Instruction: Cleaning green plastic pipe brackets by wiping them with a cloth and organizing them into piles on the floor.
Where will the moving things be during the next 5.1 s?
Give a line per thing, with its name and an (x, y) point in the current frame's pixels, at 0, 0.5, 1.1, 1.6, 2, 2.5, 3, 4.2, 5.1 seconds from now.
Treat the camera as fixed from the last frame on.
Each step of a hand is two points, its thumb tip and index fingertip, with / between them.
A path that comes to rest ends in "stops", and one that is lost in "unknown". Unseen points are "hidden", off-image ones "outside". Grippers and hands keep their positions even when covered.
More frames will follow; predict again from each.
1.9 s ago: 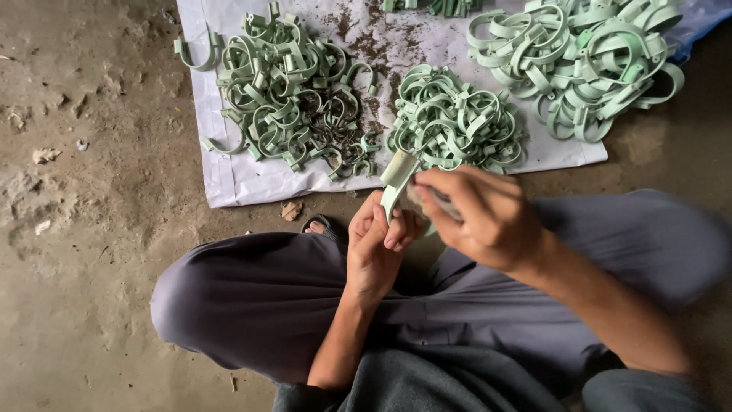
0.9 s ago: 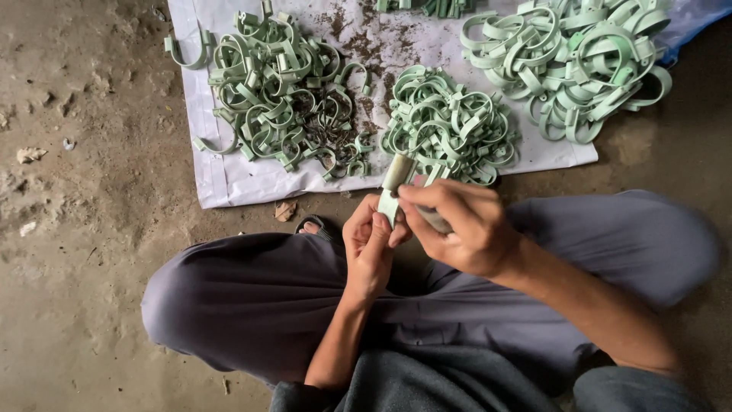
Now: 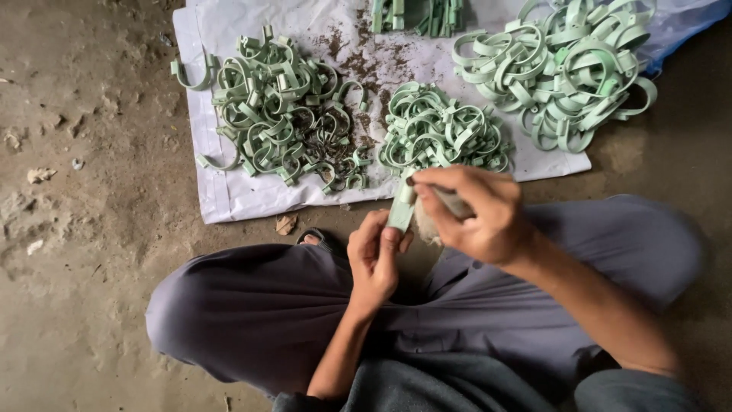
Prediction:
green plastic pipe bracket: (401, 208) (365, 201) (396, 189) (422, 195) (422, 186) (399, 192) (405, 172) (395, 215) (378, 221)
dirty brown cloth: (440, 212) (458, 205) (431, 215) (445, 198) (440, 195) (443, 185) (421, 219) (423, 216) (473, 184)
left hand: (389, 226)/(408, 226) (362, 218)/(382, 206) (387, 222)/(392, 230) (391, 273)/(405, 224) (392, 232)/(427, 223) (384, 215)/(408, 233) (387, 219)/(399, 222) (417, 233)/(415, 238) (337, 261)/(336, 240)
right hand: (424, 191)/(417, 184) (451, 161)/(446, 154) (411, 184)/(412, 176) (437, 159)/(435, 165) (444, 162)/(438, 161) (433, 177)/(421, 174) (400, 190)/(398, 184) (411, 189)/(410, 184) (471, 144)/(472, 147)

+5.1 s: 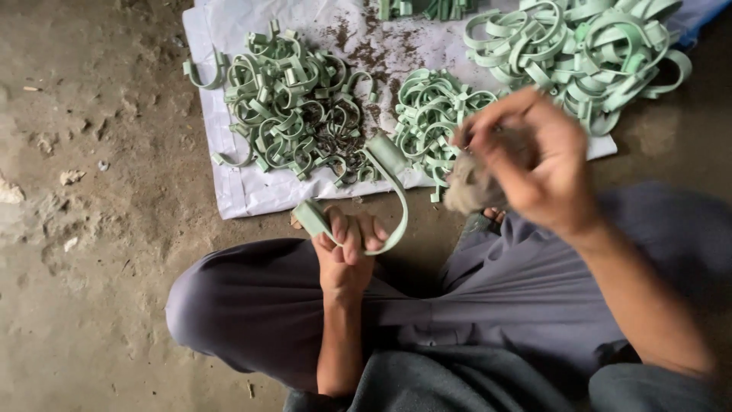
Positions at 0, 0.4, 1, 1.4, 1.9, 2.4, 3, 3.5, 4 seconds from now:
green plastic pipe bracket: (383, 217) (395, 205) (395, 204) (386, 203) (386, 201) (387, 191) (392, 185) (408, 173) (430, 81)
dirty brown cloth: (478, 177) (455, 204) (449, 187) (448, 182) (447, 182) (448, 187) (449, 205) (504, 185) (546, 172)
left hand: (342, 259)/(341, 237) (375, 209)/(321, 170) (422, 215)/(423, 197) (414, 214)/(412, 200) (413, 214)/(414, 203) (369, 211)/(384, 221) (374, 207)/(393, 220) (328, 172)/(354, 145) (477, 183)/(448, 165)
right hand: (475, 136)/(477, 139) (440, 159)/(445, 159) (418, 165)/(418, 164) (422, 158)/(416, 159) (425, 165)/(414, 164) (428, 166)/(430, 160) (430, 158)/(423, 161) (441, 157)/(432, 138) (477, 131)/(514, 101)

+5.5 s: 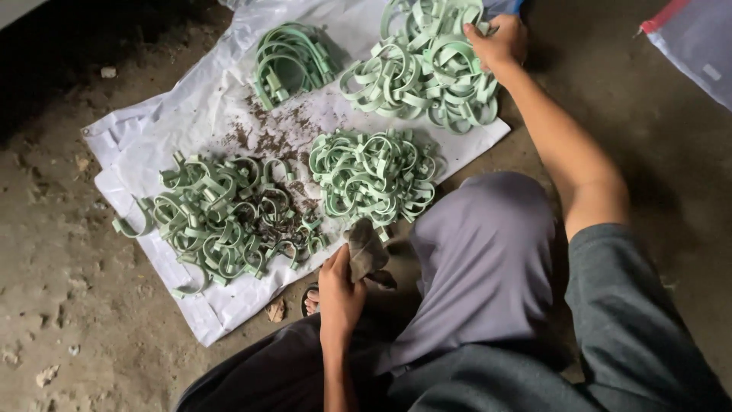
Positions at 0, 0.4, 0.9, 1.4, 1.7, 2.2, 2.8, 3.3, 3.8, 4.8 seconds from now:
dirty brown cloth: (367, 252) (360, 244) (301, 238) (344, 232) (421, 212) (380, 230) (302, 280) (291, 322) (296, 316) (295, 311)
green plastic pipe bracket: hidden hidden hidden hidden hidden (119, 251) (37, 199) (171, 336) (251, 326) (265, 287)
left hand: (352, 282)/(353, 272) (350, 282)/(347, 273) (357, 298)/(311, 269) (144, 305)/(144, 302) (217, 260)/(197, 265) (127, 248)/(122, 251) (83, 214)/(57, 210) (207, 380)/(175, 345) (269, 375)/(267, 327) (280, 324)/(286, 304)
right hand: (463, 24)/(491, 41) (440, 79)/(467, 92) (302, 235)/(292, 233) (366, 188)/(390, 207) (445, 173)/(455, 172) (401, 181)/(395, 164) (282, 257)/(277, 229) (272, 306)/(244, 280) (263, 304)/(257, 297) (261, 309)/(277, 299)

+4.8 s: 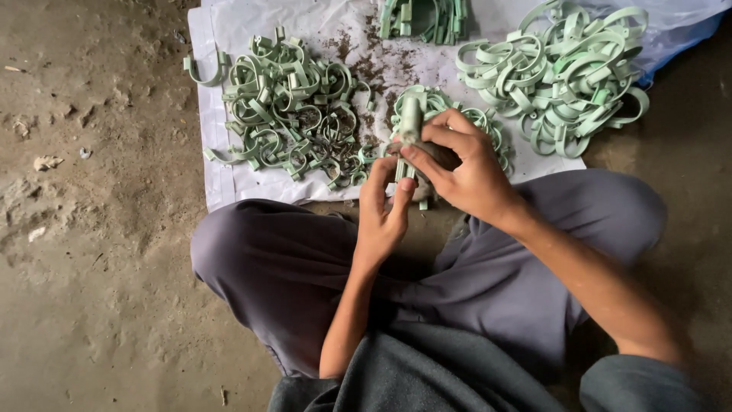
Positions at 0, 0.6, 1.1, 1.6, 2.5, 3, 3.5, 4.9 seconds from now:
dirty brown cloth: (432, 166) (440, 174) (422, 167) (441, 181) (435, 184) (437, 179) (445, 174) (461, 195)
green plastic pipe bracket: (408, 135) (409, 136) (423, 132) (416, 132) (416, 138) (422, 139) (424, 150) (427, 162)
left hand: (405, 174)/(410, 164) (408, 175)/(420, 170) (413, 185)/(415, 169) (408, 178)/(412, 172) (401, 179)/(411, 178) (407, 181)/(414, 187) (416, 194)/(413, 205) (418, 188)/(427, 196)
right hand: (405, 147)/(421, 148) (424, 152)/(431, 150) (423, 164)/(414, 141) (412, 172)/(407, 168) (411, 165)/(406, 163) (414, 168)/(407, 169) (443, 131)/(438, 132) (430, 167)/(417, 162)

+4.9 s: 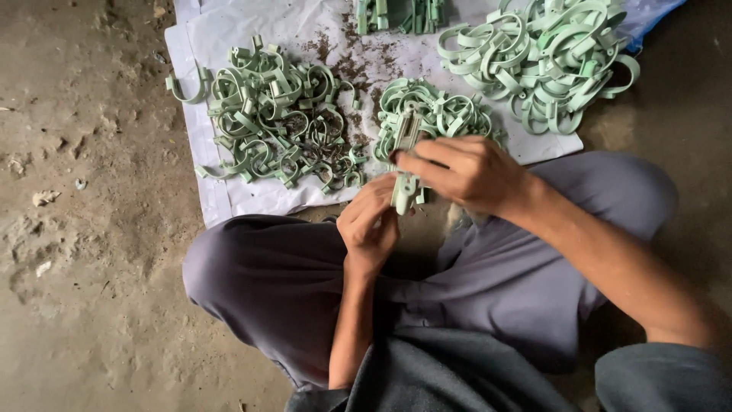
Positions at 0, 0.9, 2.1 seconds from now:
dirty brown cloth: (446, 189) (476, 202) (440, 216)
green plastic pipe bracket: (405, 160) (395, 160) (382, 156)
left hand: (399, 188)/(409, 196) (393, 194)/(398, 199) (393, 193)/(397, 185)
right hand: (413, 163)/(398, 160) (441, 199)/(428, 192) (408, 186)/(395, 183)

